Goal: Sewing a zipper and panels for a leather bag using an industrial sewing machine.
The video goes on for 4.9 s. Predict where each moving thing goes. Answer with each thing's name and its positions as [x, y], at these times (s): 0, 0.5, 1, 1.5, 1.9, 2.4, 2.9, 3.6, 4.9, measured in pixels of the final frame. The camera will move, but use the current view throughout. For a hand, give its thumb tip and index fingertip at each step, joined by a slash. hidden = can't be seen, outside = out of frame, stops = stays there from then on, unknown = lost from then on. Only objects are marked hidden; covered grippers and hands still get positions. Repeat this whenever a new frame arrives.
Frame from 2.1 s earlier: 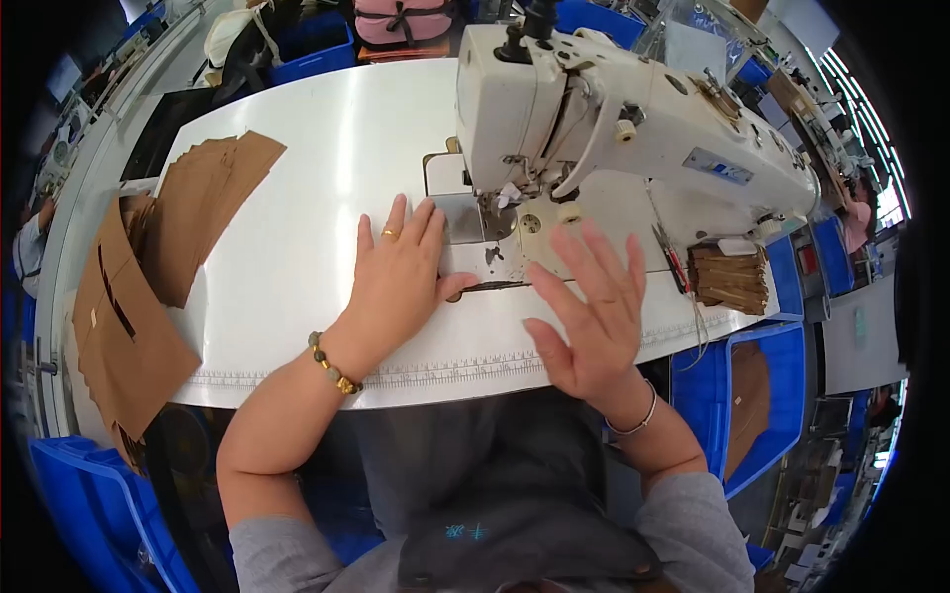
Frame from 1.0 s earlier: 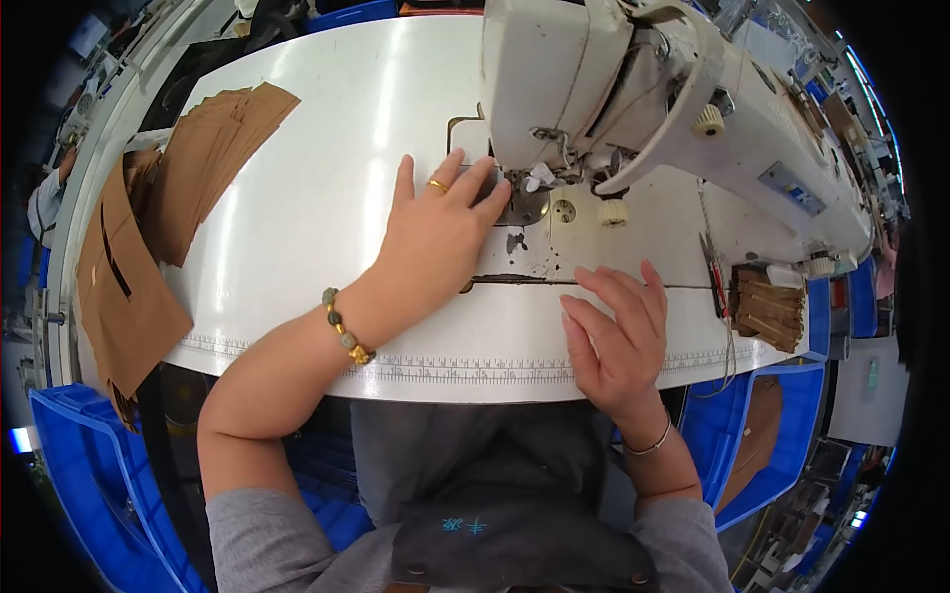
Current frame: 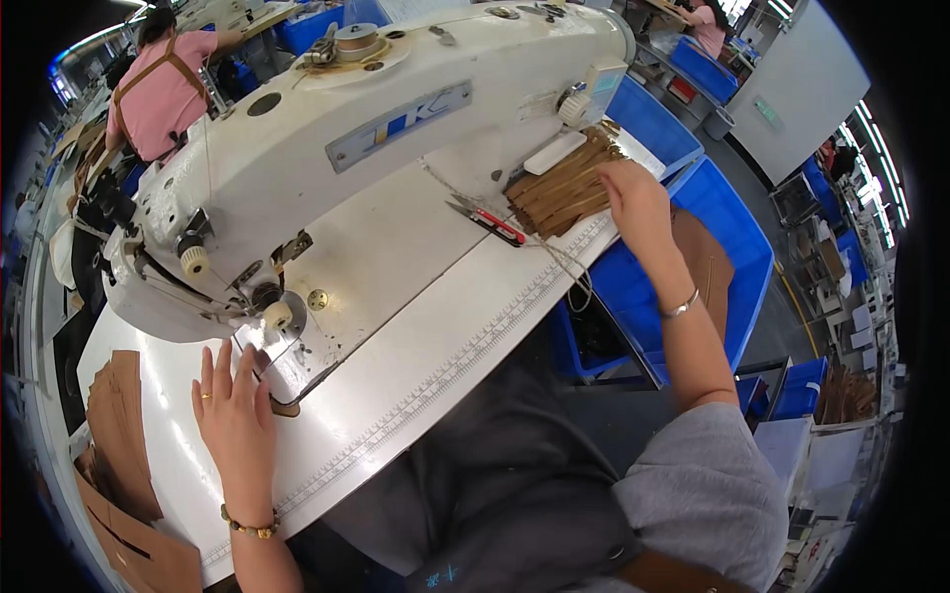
brown zipper with gold teeth: hidden hidden hidden [499, 306] [388, 394] [388, 394] [390, 398] [400, 397] [406, 375]
small brown rectangular fabric piece: [131, 433] [131, 433] [131, 433] [131, 433] [131, 433] [135, 410] [133, 422] [333, 418] [368, 402]
right hand: [602, 179]/[600, 170] [600, 160]/[586, 151] [604, 157]/[589, 142] [499, 307]/[475, 297] [386, 370]/[360, 374] [381, 361]/[355, 367] [381, 364]/[355, 368] [385, 373]/[349, 372] [348, 344]/[330, 338]

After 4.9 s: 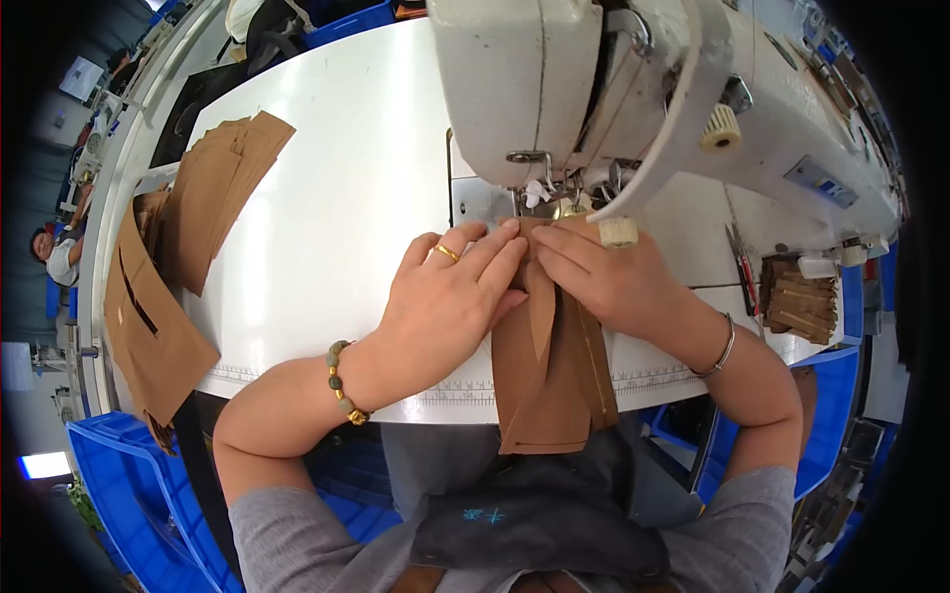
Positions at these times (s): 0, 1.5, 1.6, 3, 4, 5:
brown zipper with gold teeth: [597, 348] hidden hidden [550, 324] [544, 319] [542, 322]
small brown rectangular fabric piece: [546, 348] [563, 312] [563, 309] [585, 345] [584, 340] [583, 349]
left hand: [504, 297]/[515, 240] [519, 296]/[521, 236] [519, 296]/[520, 232] [511, 334]/[521, 237] [506, 335]/[514, 239] [513, 339]/[513, 240]
right hand: [561, 276]/[550, 258] [556, 434]/[535, 404] [557, 434]/[535, 405] [549, 289]/[527, 265] [553, 273]/[540, 246] [554, 295]/[536, 256]

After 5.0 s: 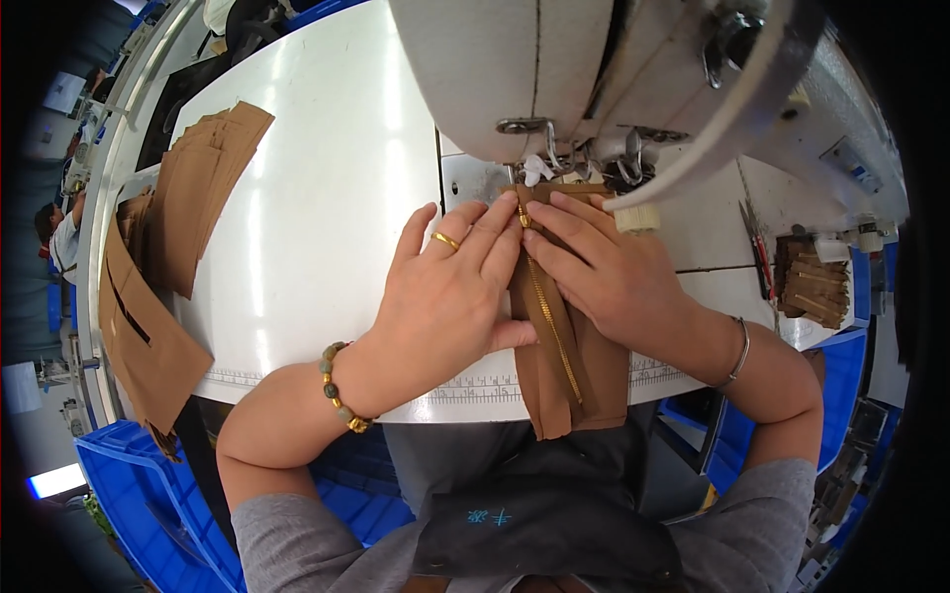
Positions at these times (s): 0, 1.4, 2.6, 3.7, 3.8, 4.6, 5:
brown zipper with gold teeth: [546, 308] [542, 284] [556, 292] [541, 251] [546, 255] [527, 259] [557, 364]
small brown rectangular fabric piece: [591, 338] [591, 275] [590, 294] [587, 287] [589, 292] [579, 303] [551, 184]
large brown panel with zipper slot: [144, 334] [144, 334] [144, 334] [442, 420] [449, 413] [487, 417] [521, 381]
left hand: [516, 326]/[512, 220] [509, 348]/[540, 301] [397, 374]/[395, 326] [486, 500]/[510, 381] [470, 383]/[464, 285] [454, 281]/[431, 268] [533, 312]/[527, 215]
right hand: [558, 279]/[537, 237] [553, 426]/[548, 399] [563, 334]/[543, 227] [561, 317]/[532, 221] [562, 319]/[532, 224] [545, 318]/[523, 232] [559, 279]/[531, 226]

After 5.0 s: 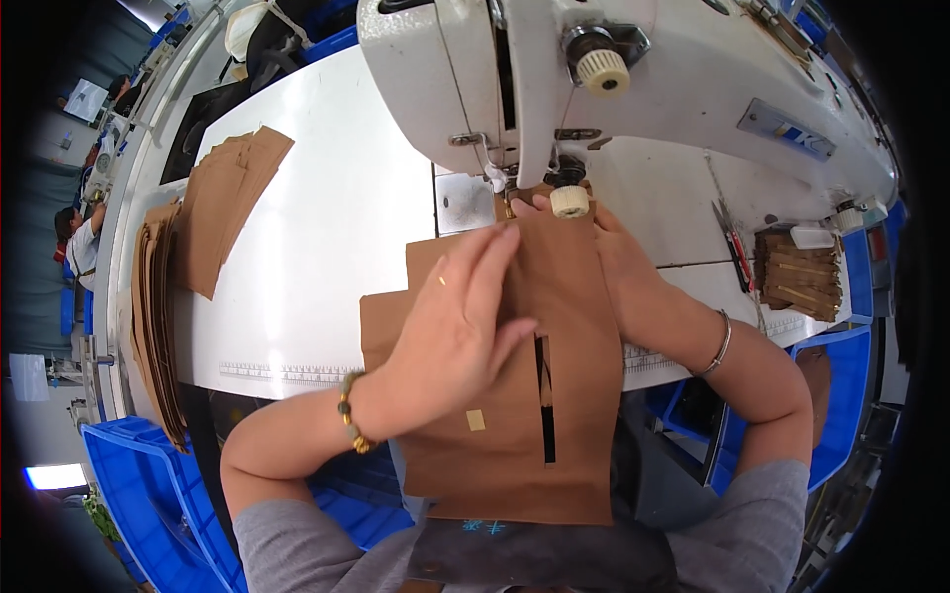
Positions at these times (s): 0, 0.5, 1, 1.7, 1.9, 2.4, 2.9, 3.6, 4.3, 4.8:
brown zipper with gold teeth: [545, 363] [538, 362] [540, 364] [541, 337] [534, 326] [528, 302] [529, 295] [535, 293] [526, 291] [518, 296]
small brown rectangular fabric piece: [534, 199] hidden hidden hidden hidden hidden hidden hidden hidden [607, 359]
large brown panel with zipper slot: [505, 371] [494, 366] [501, 360] [498, 349] [493, 338] [479, 315] stops
left hand: [518, 311]/[505, 221] [529, 318]/[508, 222] [521, 306]/[514, 222] [501, 273]/[504, 212] [497, 256]/[493, 203] [486, 218]/[477, 175] [500, 269]/[500, 210] [502, 268]/[505, 207] [494, 270]/[506, 216] [487, 255]/[501, 216]
right hand: [545, 284]/[517, 237] [549, 298]/[524, 250] [544, 300]/[522, 247] [557, 301]/[534, 256] [559, 303]/[536, 258] [557, 309]/[523, 247] [557, 300]/[520, 252] [564, 303]/[526, 247] [556, 300]/[520, 241] [561, 285]/[536, 249]

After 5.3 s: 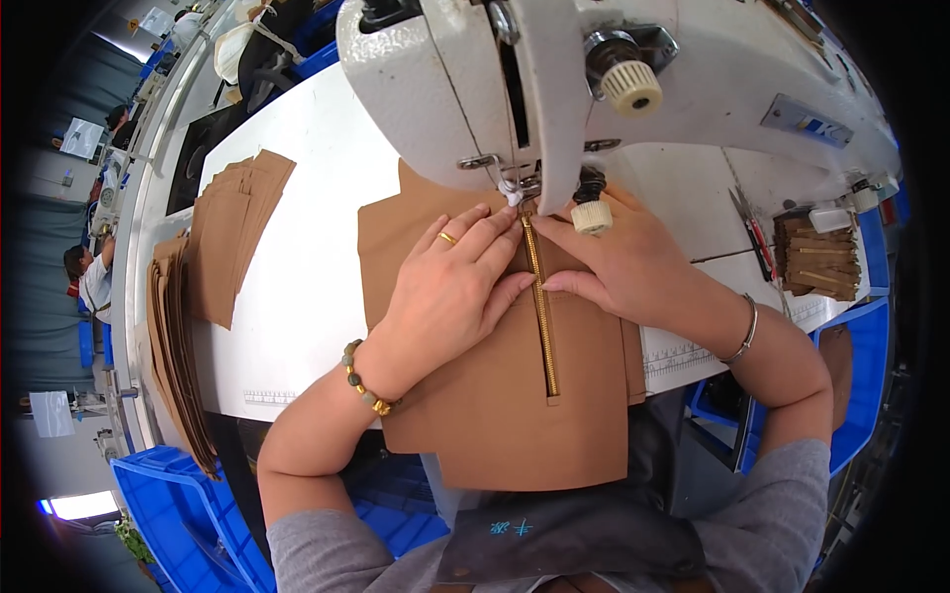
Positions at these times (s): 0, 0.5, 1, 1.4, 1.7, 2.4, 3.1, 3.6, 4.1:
small brown rectangular fabric piece: [634, 356] [640, 355] [642, 354] [643, 358] [642, 354] [632, 294] [641, 343] [641, 353] [641, 357]
left hand: [521, 278]/[516, 225] [527, 281]/[518, 227] [530, 282]/[518, 226] [528, 282]/[517, 226] [529, 282]/[516, 225] [529, 278]/[518, 217] [524, 291]/[537, 245] [529, 298]/[517, 238] [533, 317]/[518, 235]
right hand: [551, 282]/[552, 230] [558, 288]/[548, 224] [558, 284]/[546, 222] [557, 285]/[548, 226] [559, 284]/[549, 225] [618, 142]/[607, 133] [554, 250]/[561, 237] [553, 292]/[540, 240] [553, 296]/[542, 238]

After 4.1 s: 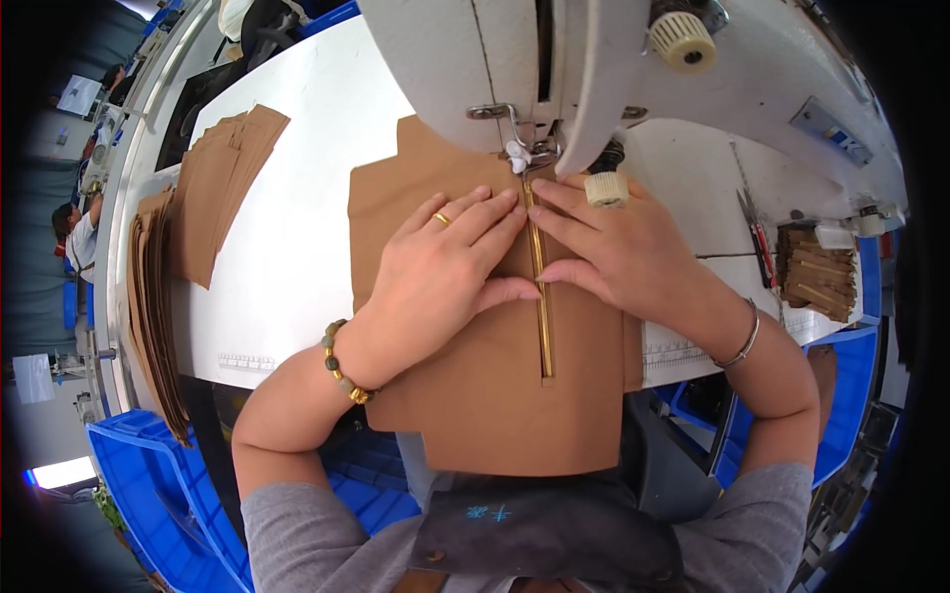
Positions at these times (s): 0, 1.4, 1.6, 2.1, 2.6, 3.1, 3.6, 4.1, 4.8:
brown zipper with gold teeth: [540, 279] [532, 240] [535, 235] [549, 330] [536, 222] [541, 263] [541, 262] [542, 265] [541, 257]
small brown rectangular fabric piece: [632, 348] [626, 267] [598, 248] [597, 231] [620, 298] [627, 252] [626, 254] [632, 264] [627, 257]
large brown panel with zipper slot: [490, 299] [484, 268] [474, 274] [461, 275] [473, 270] [490, 279] stops
left hand: [525, 295]/[517, 209] [527, 416]/[542, 327] [503, 341]/[487, 345] [467, 301]/[440, 370] [493, 340]/[494, 334] [523, 402]/[547, 356] [523, 408]/[543, 357] [561, 439]/[541, 364] [531, 364]/[527, 262]
right hand: [547, 276]/[541, 214] [626, 287]/[644, 275] [622, 357]/[633, 352] [573, 366]/[567, 348] [572, 377]/[562, 356] [572, 398]/[567, 365] [573, 401]/[559, 378] [640, 375]/[651, 359] [567, 388]/[566, 365]

